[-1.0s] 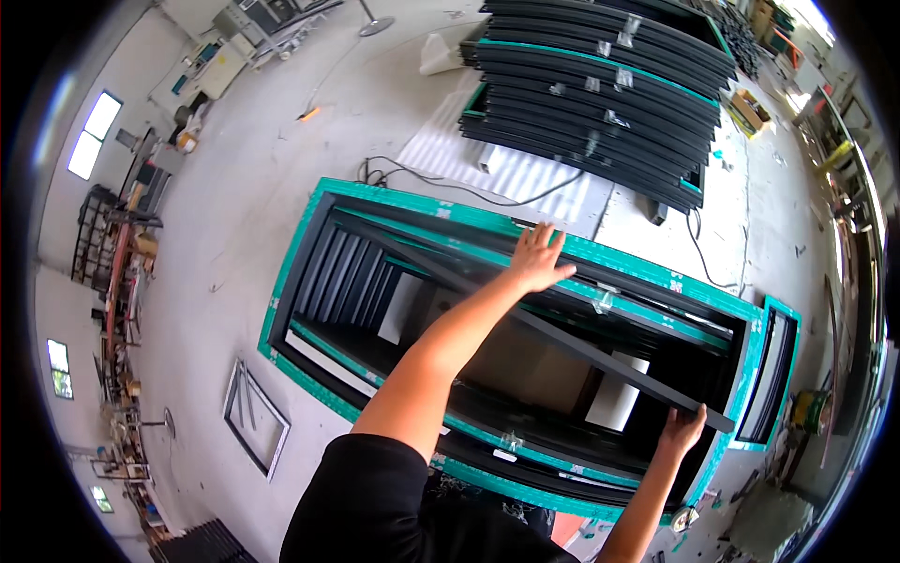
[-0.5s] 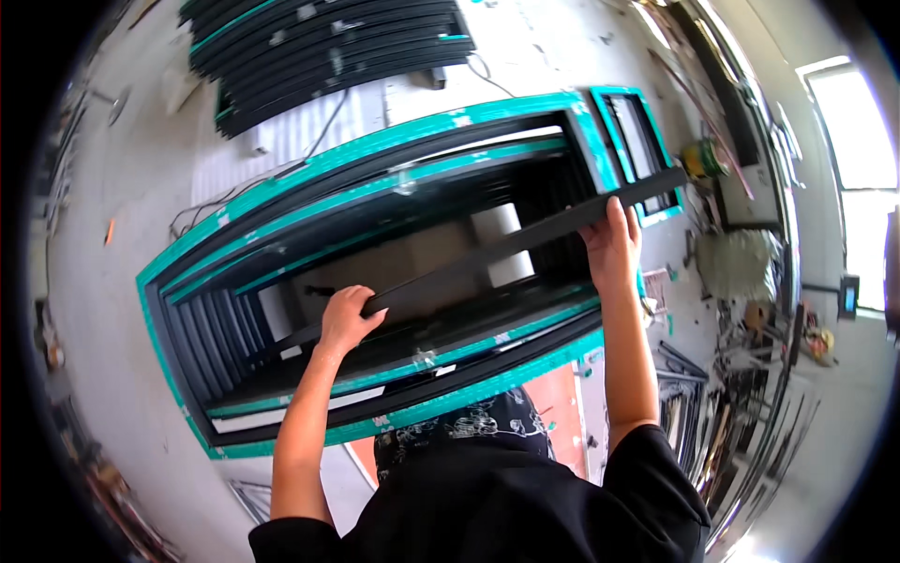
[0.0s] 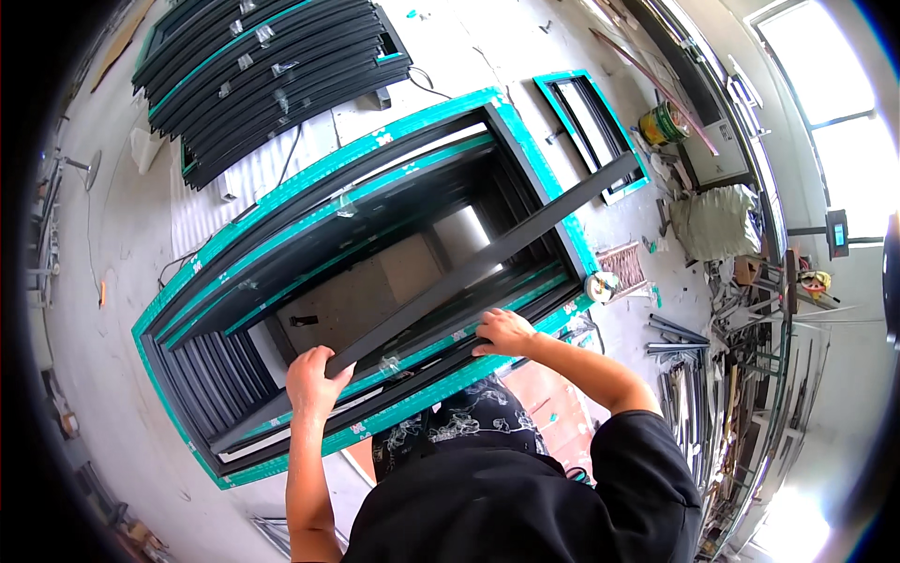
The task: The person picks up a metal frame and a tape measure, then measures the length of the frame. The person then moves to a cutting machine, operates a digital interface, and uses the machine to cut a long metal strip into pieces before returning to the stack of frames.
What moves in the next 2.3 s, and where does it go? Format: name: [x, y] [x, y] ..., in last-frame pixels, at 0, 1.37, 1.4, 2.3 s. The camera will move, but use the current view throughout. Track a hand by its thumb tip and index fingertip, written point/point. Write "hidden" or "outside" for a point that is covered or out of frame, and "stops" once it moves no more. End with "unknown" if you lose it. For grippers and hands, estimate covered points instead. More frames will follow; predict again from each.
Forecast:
long flat dark gray metal bar: [419, 307] [544, 304] [555, 318] [675, 414]
long black grooved metal strip: [411, 383] [430, 334] [433, 341] [586, 372]
left hand: [349, 366]/[331, 360] [475, 345]/[460, 319] [494, 354]/[478, 328] [681, 426]/[662, 424]
right hand: [477, 356]/[484, 335] [550, 417]/[566, 409] [549, 424]/[564, 416] [661, 460]/[675, 456]

